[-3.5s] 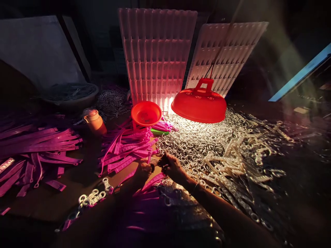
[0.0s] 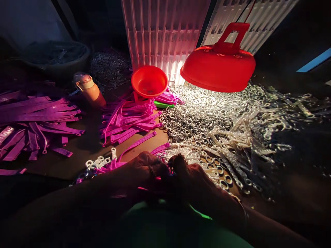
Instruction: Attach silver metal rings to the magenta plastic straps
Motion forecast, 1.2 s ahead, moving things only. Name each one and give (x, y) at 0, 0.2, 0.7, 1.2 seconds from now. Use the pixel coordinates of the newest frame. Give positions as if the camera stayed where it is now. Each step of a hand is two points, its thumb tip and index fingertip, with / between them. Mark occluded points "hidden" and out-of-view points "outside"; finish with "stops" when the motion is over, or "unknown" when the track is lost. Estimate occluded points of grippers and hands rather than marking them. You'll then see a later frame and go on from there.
silver metal ring clasp: (171, 169) (171, 168) (170, 188) hidden
right hand: (172, 182)/(168, 174) (170, 179)/(164, 170) (188, 203)/(170, 184) unknown

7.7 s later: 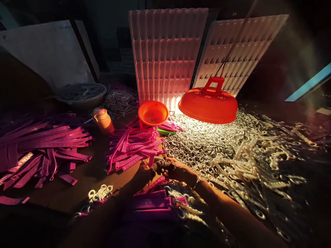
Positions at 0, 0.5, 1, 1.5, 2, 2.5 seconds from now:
magenta plastic strap: (151, 163) (148, 171) (146, 179) (143, 179) (145, 181) (150, 178)
silver metal ring clasp: (161, 166) (161, 165) (155, 162) (163, 150) (158, 157) (157, 161)
right hand: (162, 164)/(161, 163) (161, 162)/(162, 163) (159, 156)/(161, 158) (160, 148)/(163, 148) (161, 152)/(162, 156) (159, 150)/(162, 155)

